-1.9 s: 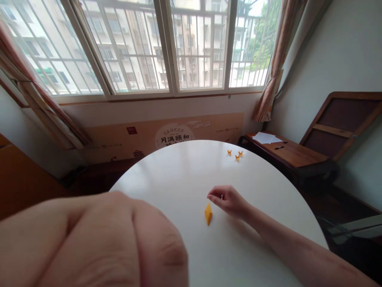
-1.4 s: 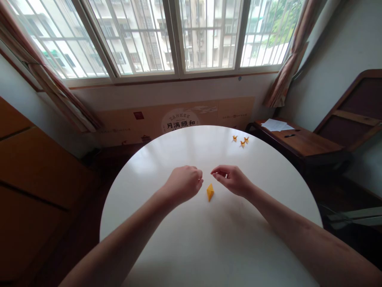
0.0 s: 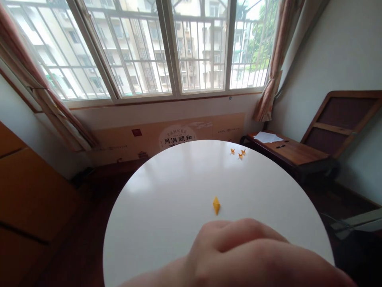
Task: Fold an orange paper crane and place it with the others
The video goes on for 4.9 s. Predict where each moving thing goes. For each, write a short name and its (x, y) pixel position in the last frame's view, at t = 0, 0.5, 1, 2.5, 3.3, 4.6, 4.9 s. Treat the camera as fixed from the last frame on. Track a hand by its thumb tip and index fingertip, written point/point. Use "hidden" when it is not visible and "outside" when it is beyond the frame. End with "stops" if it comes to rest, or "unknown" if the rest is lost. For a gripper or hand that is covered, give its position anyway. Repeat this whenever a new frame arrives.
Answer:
partly folded orange origami paper: (216, 205) (216, 205) (216, 205) (217, 202) (218, 203) (212, 183) (211, 184)

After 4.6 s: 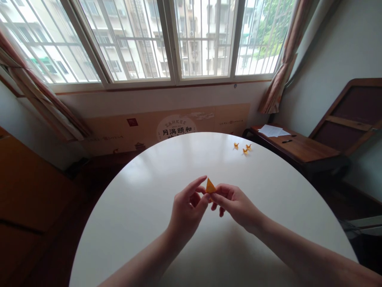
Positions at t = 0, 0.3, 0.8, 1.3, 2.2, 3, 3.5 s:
partly folded orange origami paper: (210, 187) (209, 189) (211, 191) (211, 190) (209, 189) (212, 191) (211, 195)
left hand: (208, 195)/(207, 180) (209, 196)/(210, 185) (211, 195)/(211, 195) (210, 192)/(213, 192) (214, 192)/(213, 200) (212, 193)/(213, 197) (211, 197)/(211, 201)
right hand: (209, 195)/(208, 200) (212, 193)/(211, 197) (211, 195)/(210, 198) (214, 192)/(211, 196) (213, 192)/(211, 198) (214, 189)/(212, 197) (211, 196)/(211, 200)

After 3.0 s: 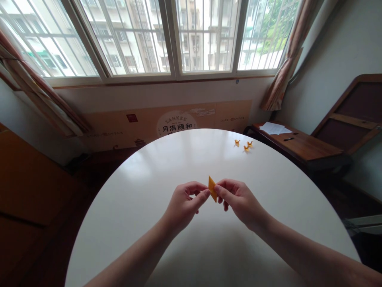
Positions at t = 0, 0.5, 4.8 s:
partly folded orange origami paper: (212, 189) (210, 193) (200, 184)
left hand: (212, 190)/(212, 194) (211, 195)/(210, 199) (202, 185)/(202, 189)
right hand: (214, 186)/(211, 194) (210, 194)/(210, 197) unknown

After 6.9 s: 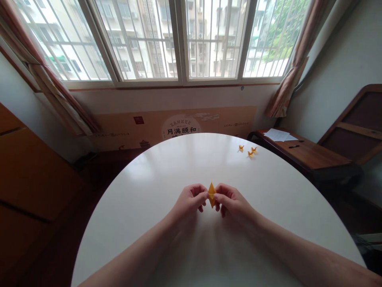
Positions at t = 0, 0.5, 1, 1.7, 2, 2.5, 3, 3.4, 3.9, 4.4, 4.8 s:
partly folded orange origami paper: (212, 195) (214, 191) (215, 192) (212, 191) (211, 190) (212, 190) (213, 191) (212, 190) (210, 188) stops
left hand: (211, 194)/(208, 199) (209, 188)/(206, 190) (210, 197)/(210, 193) (211, 192)/(211, 193) (208, 191)/(204, 192) (208, 192)/(213, 191) (208, 196)/(211, 195) (208, 195)/(211, 195) (212, 196)/(213, 196) (209, 195)/(213, 194) (206, 196)/(209, 198)
right hand: (212, 196)/(214, 199) (217, 191)/(219, 196) (217, 193)/(219, 195) (211, 197)/(211, 196) (211, 195)/(209, 197) (213, 192)/(211, 198) (215, 191)/(214, 197) (213, 191)/(211, 198) (213, 192)/(206, 195) stops

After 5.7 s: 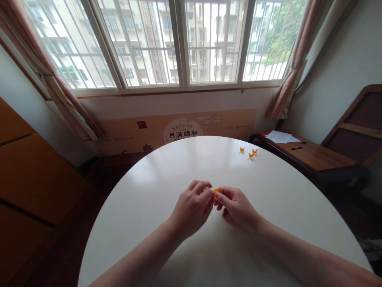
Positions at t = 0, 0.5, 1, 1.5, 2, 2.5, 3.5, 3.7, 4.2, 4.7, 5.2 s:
partly folded orange origami paper: (216, 193) (219, 194) (219, 193) (215, 203) (213, 196) (213, 199) (212, 193) (212, 191) (215, 193) (213, 194) (211, 192)
left hand: (213, 197)/(212, 201) (218, 202)/(216, 205) (216, 203)/(222, 207) (217, 204)/(218, 201) (204, 201)/(216, 194) (212, 198)/(213, 197) (212, 190)/(212, 195) (211, 193)/(212, 192) (214, 194)/(212, 189) (214, 198)/(215, 186) (212, 196)/(214, 187)
right hand: (214, 193)/(215, 203) (217, 194)/(218, 202) (216, 198)/(220, 208) (215, 201)/(217, 209) (216, 194)/(215, 202) (215, 198)/(214, 205) (213, 199)/(211, 203) (213, 196)/(210, 200) (208, 203)/(208, 199) (212, 202)/(215, 207) (216, 199)/(218, 197)

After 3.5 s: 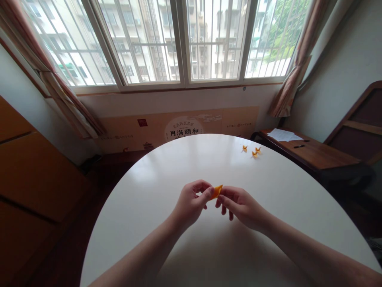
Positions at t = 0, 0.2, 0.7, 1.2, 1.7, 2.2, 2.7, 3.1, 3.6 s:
left hand: (216, 189)/(215, 195) (214, 192)/(215, 191) (218, 193)/(215, 188) (218, 197)/(218, 185) (215, 196)/(217, 186) (211, 193)/(218, 188) (216, 190)/(216, 186) (212, 191)/(217, 188) (213, 191)/(217, 188)
right hand: (217, 198)/(214, 203) (217, 196)/(214, 200) (212, 203)/(211, 198) (216, 201)/(219, 207) (220, 199)/(222, 196) (220, 198)/(220, 198) (220, 199)/(221, 201) (222, 199)/(224, 199) (220, 196)/(222, 195)

